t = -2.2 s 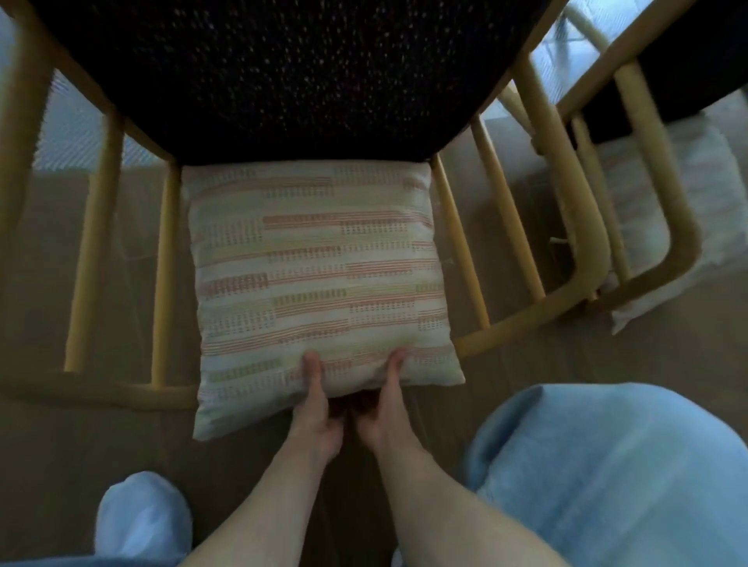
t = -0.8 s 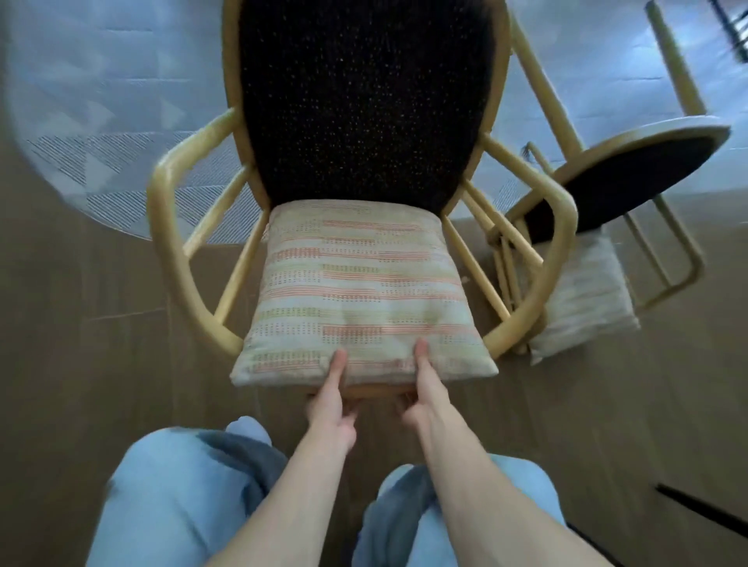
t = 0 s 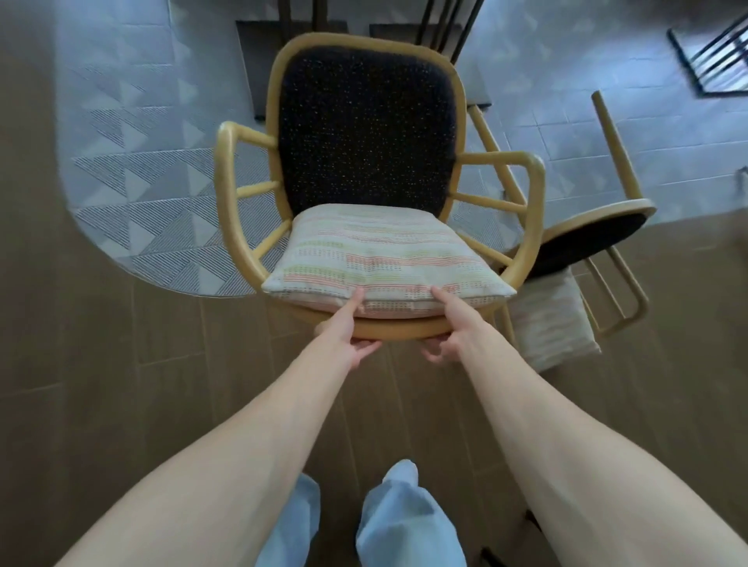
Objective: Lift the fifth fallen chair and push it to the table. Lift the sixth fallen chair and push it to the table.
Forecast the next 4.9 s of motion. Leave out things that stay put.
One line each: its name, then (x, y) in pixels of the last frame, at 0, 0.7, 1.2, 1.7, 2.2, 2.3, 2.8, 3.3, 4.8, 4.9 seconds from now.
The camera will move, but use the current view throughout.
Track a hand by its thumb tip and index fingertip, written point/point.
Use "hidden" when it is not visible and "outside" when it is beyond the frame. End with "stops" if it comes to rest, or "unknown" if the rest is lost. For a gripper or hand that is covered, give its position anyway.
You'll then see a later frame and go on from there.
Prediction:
wooden armchair with black seat and striped cushion: (368, 210) (360, 146) (356, 116) (342, 122) stops
wooden armchair with black seat and striped cushion: (561, 269) (561, 269) (561, 269) (561, 269) (561, 269) (561, 269) (561, 269) (561, 269) (506, 275) (506, 274)
left hand: (372, 288)/(353, 309) (376, 120)/(357, 163) (375, 52)/(360, 86) (500, 116)/(503, 121) outside outside (695, 280)/(696, 285) (620, 293)/(624, 296) (538, 359)/(524, 362) (537, 360)/(523, 362)
right hand: (422, 288)/(432, 310) (439, 130)/(450, 175) (438, 70)/(446, 107) (595, 105)/(576, 132) outside outside outside (679, 292)/(666, 299) (566, 342)/(547, 347) (565, 344)/(545, 349)

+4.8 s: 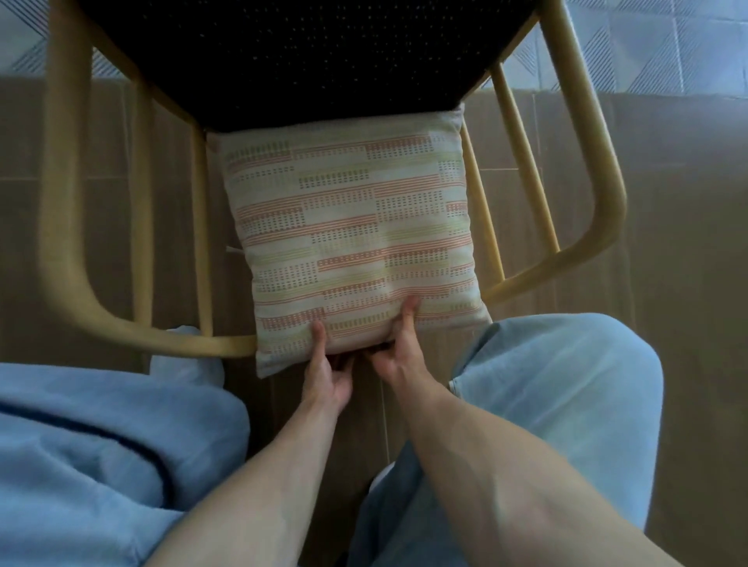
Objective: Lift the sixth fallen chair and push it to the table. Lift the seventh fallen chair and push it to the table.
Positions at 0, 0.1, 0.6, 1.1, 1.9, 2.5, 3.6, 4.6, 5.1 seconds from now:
wooden armchair with black seat and striped cushion: (339, 134) (340, 134) (334, 100) outside hidden hidden hidden hidden hidden
left hand: (320, 322)/(324, 324) (323, 324)/(319, 325) (308, 323)/(304, 324) unknown

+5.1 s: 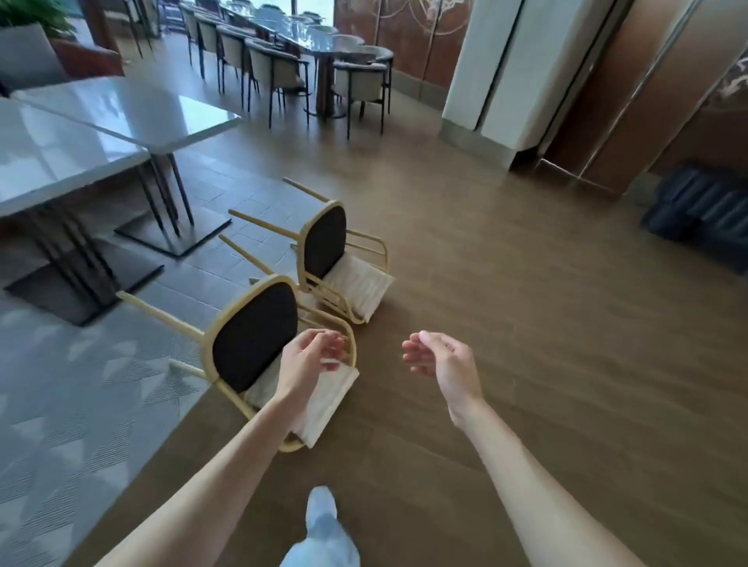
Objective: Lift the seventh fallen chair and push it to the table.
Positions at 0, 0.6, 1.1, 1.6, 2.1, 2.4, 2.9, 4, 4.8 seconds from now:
wooden armchair with black seat and striped cushion: (275, 362) (275, 362) (275, 362) (275, 362) (270, 366) (269, 364) (274, 343) (233, 300) (207, 299)
left hand: (328, 337)/(342, 341) (290, 280)/(299, 280) (287, 349)/(293, 351) (317, 397)/(327, 417) (314, 409)/(314, 424) (315, 405)/(314, 415) (329, 379)/(328, 393) (250, 278)/(257, 302) (218, 263)/(220, 289)
right hand: (423, 338)/(410, 345) (352, 253)/(348, 261) (313, 306)/(316, 313) (328, 379)/(343, 392) (330, 387)/(332, 391) (333, 382)/(336, 386) (345, 350)/(357, 356) (283, 256)/(301, 267) (260, 236)/(275, 247)

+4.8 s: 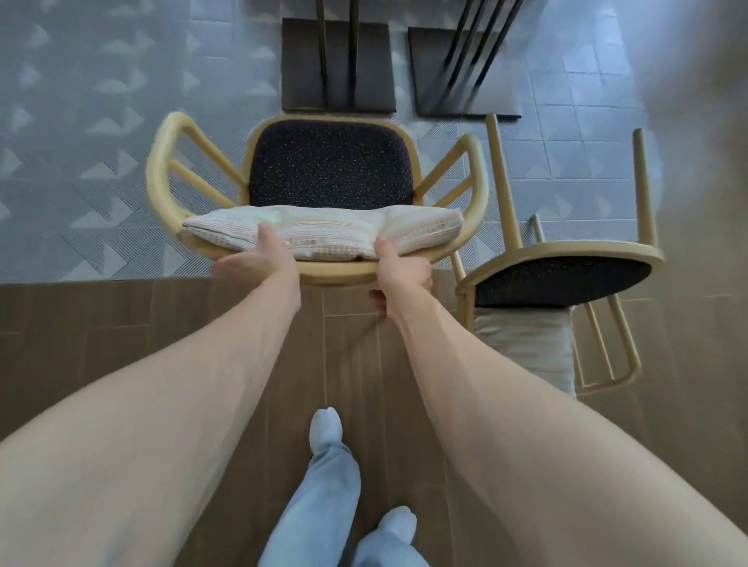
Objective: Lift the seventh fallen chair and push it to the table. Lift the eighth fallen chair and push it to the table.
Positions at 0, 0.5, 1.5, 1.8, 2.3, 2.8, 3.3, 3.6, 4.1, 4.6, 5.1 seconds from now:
wooden armchair with black seat and striped cushion: (538, 306) (538, 306) (538, 306) (538, 306) (538, 306) (482, 316) (506, 313) (541, 330) (599, 292) (593, 219) (586, 182)
left hand: (262, 223)/(233, 260) (358, 313)/(349, 322) (708, 392)/(712, 408) (603, 427)/(598, 431) (540, 419)/(520, 420) (508, 405)/(491, 397) (523, 429)/(505, 417) (587, 480)/(573, 470) (723, 421)/(661, 425) (737, 275)/(681, 287) (722, 203)/(689, 219)
right hand: (378, 238)/(396, 271) (673, 372)/(638, 370) outside (689, 415)/(672, 417) (568, 418)/(557, 425) (553, 402)/(532, 392) (585, 427)/(558, 412) (652, 467)/(624, 464) outside outside outside

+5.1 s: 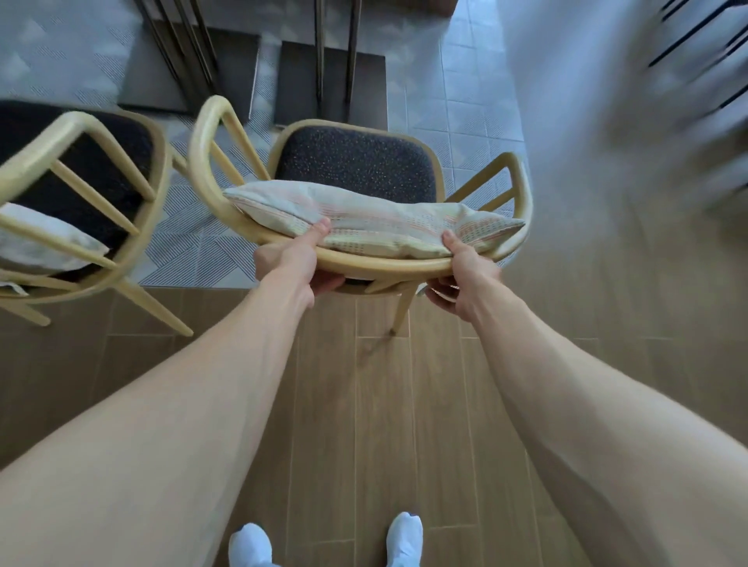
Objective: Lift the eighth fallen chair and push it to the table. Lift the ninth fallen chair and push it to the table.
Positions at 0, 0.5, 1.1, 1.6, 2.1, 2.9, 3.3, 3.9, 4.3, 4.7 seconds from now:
wooden armchair with black seat and striped cushion: (362, 199) (360, 203) (381, 197) (370, 200) (360, 205) (347, 184) (339, 132) (335, 97) (332, 92) (339, 91)
left hand: (337, 217)/(310, 235) (331, 215)/(312, 245) (313, 326)/(279, 274) (288, 216)/(269, 161) (329, 236)/(322, 248) (317, 216)/(311, 213) (322, 142)/(315, 138) (311, 96)/(302, 108) (302, 92)/(296, 102) (293, 53)/(296, 75)
right hand: (436, 233)/(443, 257) (439, 231)/(446, 259) (557, 234)/(525, 243) (491, 230)/(487, 201) (415, 254)/(422, 273) (369, 234)/(382, 220) (376, 151)/(390, 140) (361, 101)/(374, 99) (352, 94)/(368, 93) (359, 74)/(360, 87)

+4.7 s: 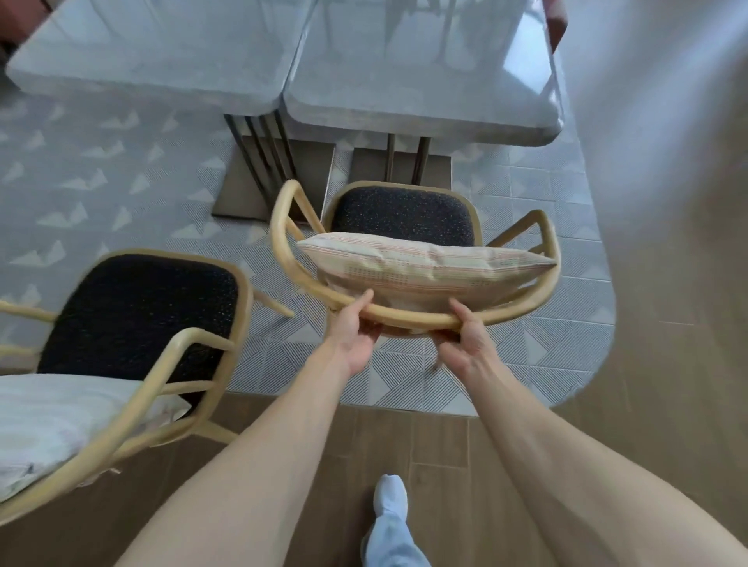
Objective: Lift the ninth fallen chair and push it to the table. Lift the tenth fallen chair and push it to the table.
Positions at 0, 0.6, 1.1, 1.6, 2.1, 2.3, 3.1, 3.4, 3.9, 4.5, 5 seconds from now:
wooden armchair with black seat and striped cushion: (117, 368) (117, 368) (117, 368) (100, 369) (67, 337) (77, 300) (110, 205) (77, 197) outside hidden hidden
wooden armchair with black seat and striped cushion: (411, 251) (402, 264) (402, 264) (402, 264) (402, 264) (402, 264) (402, 264) (402, 264) (402, 264) hidden hidden
left hand: (378, 293)/(378, 294) outside/(4, 414) outside outside outside outside (53, 243)/(75, 244) (38, 237)/(64, 244) outside unknown
right hand: (440, 299)/(439, 301) (74, 396)/(63, 402) outside outside outside outside/(27, 368) (92, 247)/(124, 253) (87, 242)/(124, 260) outside outside unknown

